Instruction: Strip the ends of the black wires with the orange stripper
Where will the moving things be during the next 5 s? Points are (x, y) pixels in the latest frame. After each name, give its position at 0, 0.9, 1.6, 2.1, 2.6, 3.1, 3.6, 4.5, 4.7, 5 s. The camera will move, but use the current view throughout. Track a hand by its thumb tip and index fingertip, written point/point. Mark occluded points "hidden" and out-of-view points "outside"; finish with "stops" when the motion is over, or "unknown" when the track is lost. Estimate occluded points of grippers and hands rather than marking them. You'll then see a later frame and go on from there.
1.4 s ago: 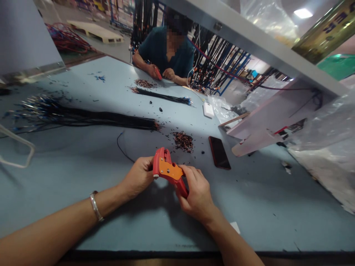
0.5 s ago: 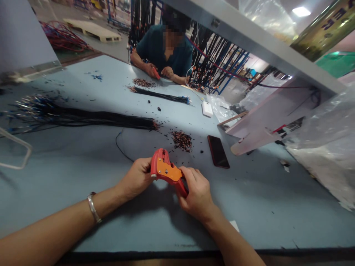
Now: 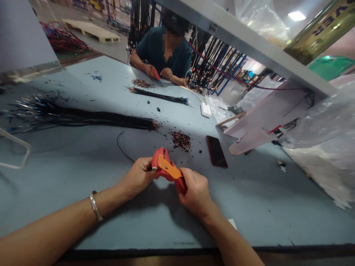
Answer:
orange and red wire stripper: (171, 171) (187, 161) (181, 166) (179, 168) (179, 170) (180, 170) (180, 171) (182, 169) (191, 163) (183, 165)
single black wire: (127, 156) (122, 152) (120, 152) stops
left hand: (168, 170)/(168, 175) (161, 156)/(162, 160) (155, 151)/(158, 154) (158, 155)/(161, 156) (158, 155)/(159, 159) (157, 156)/(159, 160) (157, 157)/(160, 161) (157, 155)/(159, 159) (155, 153)/(158, 155) (156, 153)/(158, 155)
right hand: (178, 179)/(177, 175) (190, 180)/(178, 171) (187, 190)/(173, 182) (183, 194)/(173, 185) (181, 195)/(173, 187) (178, 194)/(176, 191) (175, 193)/(176, 192) (176, 191)/(180, 192) (185, 185)/(183, 182) (181, 189)/(175, 180)

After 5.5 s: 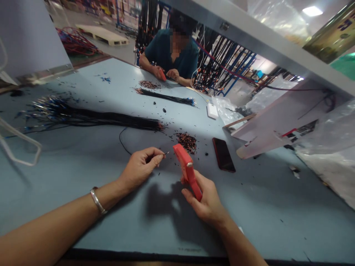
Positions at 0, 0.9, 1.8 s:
orange and red wire stripper: (188, 169) (175, 175) (193, 162)
single black wire: (128, 151) (137, 158) (125, 154)
left hand: (163, 155)/(164, 160) (175, 175)/(177, 174) (160, 157)/(165, 158)
right hand: (184, 190)/(181, 178) (183, 183)/(182, 175) (195, 182)/(184, 172)

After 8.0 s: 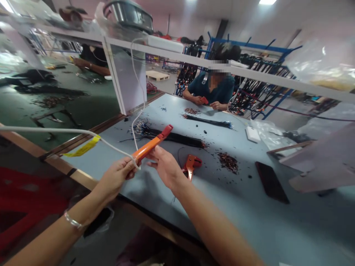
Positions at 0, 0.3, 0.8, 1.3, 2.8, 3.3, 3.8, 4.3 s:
orange and red wire stripper: (190, 167) (190, 167) (190, 167) (190, 167) (187, 158) (167, 153) (172, 152) (173, 156)
orange and red wire stripper: (153, 144) (179, 142) (211, 168) (222, 174) (237, 186) (235, 188) (232, 186) (220, 179)
left hand: (140, 160)/(139, 166) (151, 163)/(150, 161) unknown
right hand: (155, 146)/(149, 148) (175, 144)/(170, 141) (208, 177)/(202, 174) (221, 188)/(212, 180) (240, 193)/(225, 188) (237, 204)/(221, 194) (230, 202)/(220, 190) (221, 194)/(227, 171)

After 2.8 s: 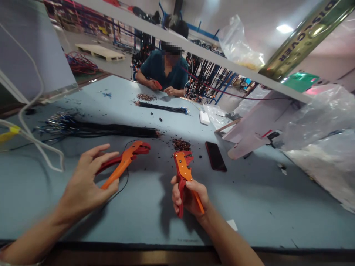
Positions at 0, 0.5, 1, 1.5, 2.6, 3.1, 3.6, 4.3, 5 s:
orange and red wire stripper: (124, 160) (95, 159) (99, 156) (96, 163) (96, 163) (96, 162) (85, 161) stops
orange and red wire stripper: (184, 176) (181, 179) (179, 178) (166, 174) (184, 174) (187, 174) (181, 175) (183, 170) (183, 169)
single black wire: (128, 175) (128, 175) (128, 175) (128, 175) (128, 175) (128, 175) (128, 175) (128, 175) (122, 168)
left hand: (117, 173)/(118, 155) (92, 171)/(91, 156) (101, 177)/(104, 165) (171, 177)/(171, 170) (115, 158)/(116, 155) (104, 170)/(97, 152) (91, 169)/(84, 157) (112, 188)/(122, 192) (138, 192)/(134, 197)
right hand: (186, 183)/(174, 181) (181, 197)/(169, 190) (175, 197)/(168, 186) (170, 188)/(174, 163) (182, 193)/(175, 189) (181, 188)/(178, 189) (178, 196)/(172, 190) (184, 192)/(173, 180) (181, 190)/(172, 179)

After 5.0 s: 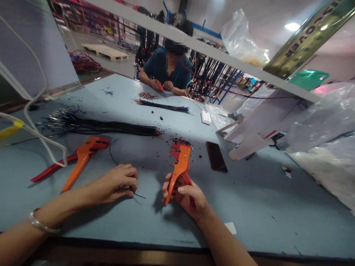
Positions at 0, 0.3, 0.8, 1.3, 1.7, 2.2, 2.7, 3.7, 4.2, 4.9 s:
orange and red wire stripper: (181, 168) (187, 166) (185, 170) (181, 175) (180, 176) (181, 176) (180, 175) (180, 176) (181, 173) (178, 172)
single black wire: (119, 166) (126, 150) (125, 148) (127, 148) (128, 148) (128, 148) (129, 150) stops
left hand: (135, 190)/(130, 195) (157, 154)/(158, 157) (156, 149)/(159, 151) (160, 157)/(164, 159) (160, 158)/(163, 160) (160, 158)/(163, 161) (162, 158)/(162, 162) (162, 157)/(162, 162) (162, 157)/(162, 160) (162, 154)/(160, 158)
right hand: (178, 190)/(169, 178) (184, 188)/(175, 176) (185, 191)/(174, 180) (182, 201)/(169, 189) (181, 203)/(168, 190) (178, 198)/(171, 192) (176, 198)/(171, 193) (174, 196)/(173, 196) (174, 189)/(178, 195) (175, 194)/(167, 184)

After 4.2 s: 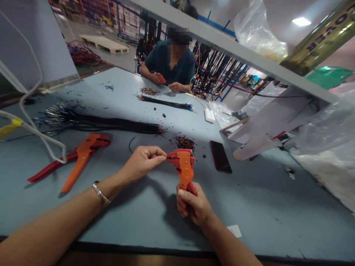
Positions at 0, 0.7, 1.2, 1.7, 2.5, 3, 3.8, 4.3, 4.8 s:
orange and red wire stripper: (186, 175) (183, 173) (184, 166) (180, 168) (175, 166) (175, 167) (178, 165) (184, 172) (185, 175)
single black wire: (133, 152) (131, 151) (133, 157) (133, 159) (135, 159) (138, 160) (139, 160) (134, 154) (133, 152)
left hand: (167, 157)/(166, 161) (167, 154)/(164, 158) (170, 160)/(167, 164) (171, 161)/(170, 165) (175, 164)/(175, 164) (177, 164)/(176, 167) (176, 163)/(176, 165) (166, 156)/(165, 160) (167, 155)/(167, 157)
right hand: (179, 191)/(182, 198) (180, 198)/(172, 186) (179, 189)/(173, 176) (172, 191)/(169, 179) (178, 180)/(177, 166) (181, 181)/(179, 177) (183, 179)/(184, 181) (182, 195)/(173, 185) (185, 200)/(173, 189)

